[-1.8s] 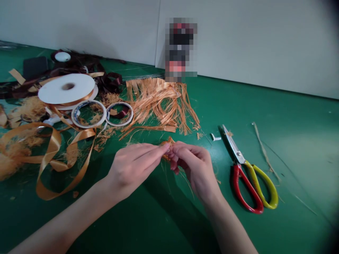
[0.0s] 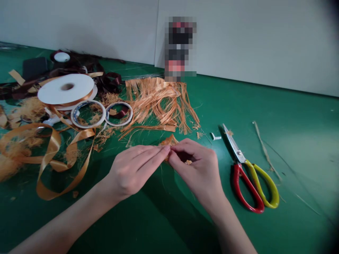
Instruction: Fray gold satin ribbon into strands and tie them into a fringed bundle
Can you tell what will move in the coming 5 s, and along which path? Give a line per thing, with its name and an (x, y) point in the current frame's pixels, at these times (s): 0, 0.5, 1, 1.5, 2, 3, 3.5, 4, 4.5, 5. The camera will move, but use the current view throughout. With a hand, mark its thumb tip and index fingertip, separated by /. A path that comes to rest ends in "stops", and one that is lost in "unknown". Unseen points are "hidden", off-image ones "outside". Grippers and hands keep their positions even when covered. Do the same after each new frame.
gold frayed ribbon fringe bundle: (169, 148) (170, 150) (170, 150) (168, 147) (166, 142) stops
left hand: (159, 158)/(169, 150) (161, 150)/(170, 149) (159, 151)/(173, 150) (159, 147)/(162, 134) (158, 153)/(165, 142) (158, 149)/(159, 144) (157, 146)/(158, 143) (157, 148)/(164, 148) (157, 145)/(165, 148) (158, 152)/(163, 157)
right hand: (170, 152)/(166, 156) (175, 151)/(173, 161) (169, 152)/(169, 154) (168, 150)/(166, 155) (166, 152)/(159, 156) (163, 154)/(162, 161) (165, 154)/(161, 154) (167, 153)/(163, 159) stops

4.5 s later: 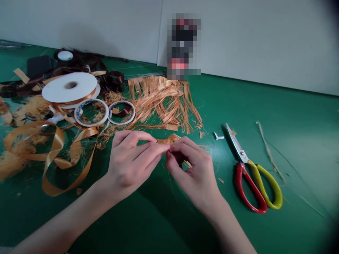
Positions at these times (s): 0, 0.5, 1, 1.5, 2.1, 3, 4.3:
gold frayed ribbon fringe bundle: (171, 141) (170, 143) (168, 146) (166, 152) (168, 148) (169, 146) (168, 145)
left hand: (161, 144)/(169, 147) (162, 151)/(167, 156) (158, 150)/(153, 156) (164, 148)/(150, 149) (166, 150)/(167, 147) (163, 150)/(165, 155) (163, 146)/(164, 152)
right hand: (170, 153)/(167, 158) (169, 152)/(166, 160) (171, 155)/(167, 162) (172, 154)/(171, 163) (175, 151)/(172, 158) (167, 156)/(164, 163) (169, 153)/(162, 151)

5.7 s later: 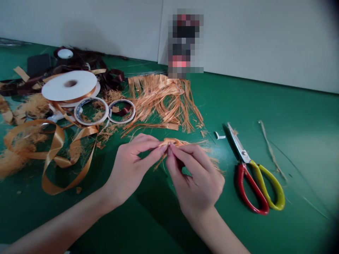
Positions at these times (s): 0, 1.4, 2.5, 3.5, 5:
gold frayed ribbon fringe bundle: (171, 144) (171, 144) (169, 145) (165, 155) (162, 158)
left hand: (165, 147)/(170, 151) (162, 148)/(167, 154) (160, 148)/(161, 154) (162, 153)/(163, 161) (162, 145)/(166, 157)
right hand: (173, 149)/(169, 151) (173, 150)/(172, 152) (169, 153)/(166, 157) (176, 150)/(167, 153) (184, 153)/(170, 157)

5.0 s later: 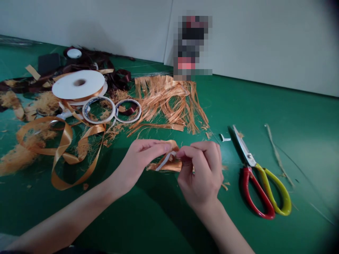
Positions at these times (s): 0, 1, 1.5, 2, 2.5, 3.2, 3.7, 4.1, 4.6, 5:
gold frayed ribbon fringe bundle: (171, 158) (169, 154) (164, 149) (166, 155) (170, 156) (169, 156) (169, 153) (172, 155) (170, 158) (178, 152)
white tape backing strip: (164, 162) (160, 154) (160, 154) (159, 160) (158, 169) (157, 177) (156, 199) (196, 118) (178, 119) (178, 119)
left hand: (171, 145)/(175, 157) (163, 141)/(168, 149) (160, 137)/(165, 146) (157, 138)/(165, 143) (156, 136)/(162, 139) (154, 134)/(160, 137) (154, 132)/(159, 135) (164, 138)/(163, 144) (169, 148)/(165, 154) (169, 148)/(172, 140)
right hand: (192, 154)/(179, 157) (180, 154)/(169, 154) (172, 162)/(159, 163) (168, 171)/(156, 172) (165, 188)/(154, 189) (167, 204)/(153, 204) (177, 217)/(166, 223) (238, 150)/(250, 127) (168, 149)/(166, 135) (183, 137)/(184, 131)

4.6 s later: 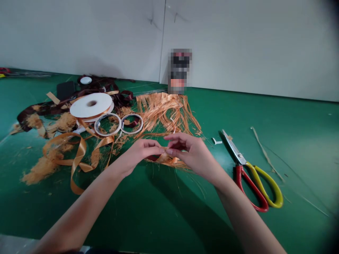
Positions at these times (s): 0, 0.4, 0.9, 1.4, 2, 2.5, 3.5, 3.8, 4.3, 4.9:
gold frayed ribbon fringe bundle: (168, 158) (174, 153) (173, 158) (176, 159) (177, 161) (175, 162) (174, 177) (167, 175) (171, 178) (100, 143)
thin wire stem with gold fringe: (165, 111) (165, 111) (165, 111) (165, 111) (165, 111) (169, 111) (166, 122) (165, 128) (165, 129) (171, 125)
left hand: (167, 150)/(164, 155) (167, 150)/(170, 145) (167, 148)/(166, 143) (170, 149)/(166, 150) (173, 151)/(167, 154) (173, 153)/(165, 157) (175, 173)/(174, 175) (159, 168)/(160, 163) (167, 177)/(173, 169) (123, 153)/(127, 144)
right hand: (166, 151)/(165, 141) (177, 141)/(178, 136) (199, 129)/(199, 128) (213, 129)/(209, 128) (205, 135)/(204, 137) (209, 132)/(201, 135) unknown

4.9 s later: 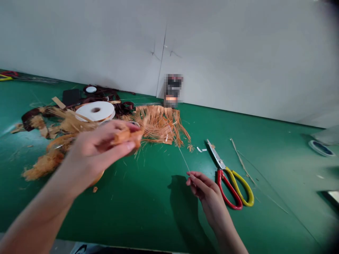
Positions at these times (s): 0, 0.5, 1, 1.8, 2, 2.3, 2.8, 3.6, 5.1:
gold frayed ribbon fringe bundle: (119, 135) (150, 166) (154, 183) (157, 181) (153, 179) (148, 185) (145, 187) (143, 179) (142, 179)
thin wire stem with gold fringe: (165, 131) (164, 135) (150, 146) (150, 146) (150, 146) (150, 146) (150, 146) (141, 143) (136, 145)
left hand: (134, 143)/(135, 138) (160, 161)/(159, 166) (158, 186)/(153, 188) (157, 194)/(163, 169) (163, 187)/(159, 160) (160, 183)/(157, 169) (154, 188)/(154, 173) (155, 170)/(156, 159) (154, 171)/(154, 159)
right hand: (191, 175)/(188, 174) (182, 175)/(181, 178) (185, 181)/(182, 169) (168, 182)/(170, 178) (164, 178)/(167, 175) (157, 181)/(159, 178) (158, 192)/(157, 176) (166, 179)/(167, 186) (167, 181)/(167, 187)

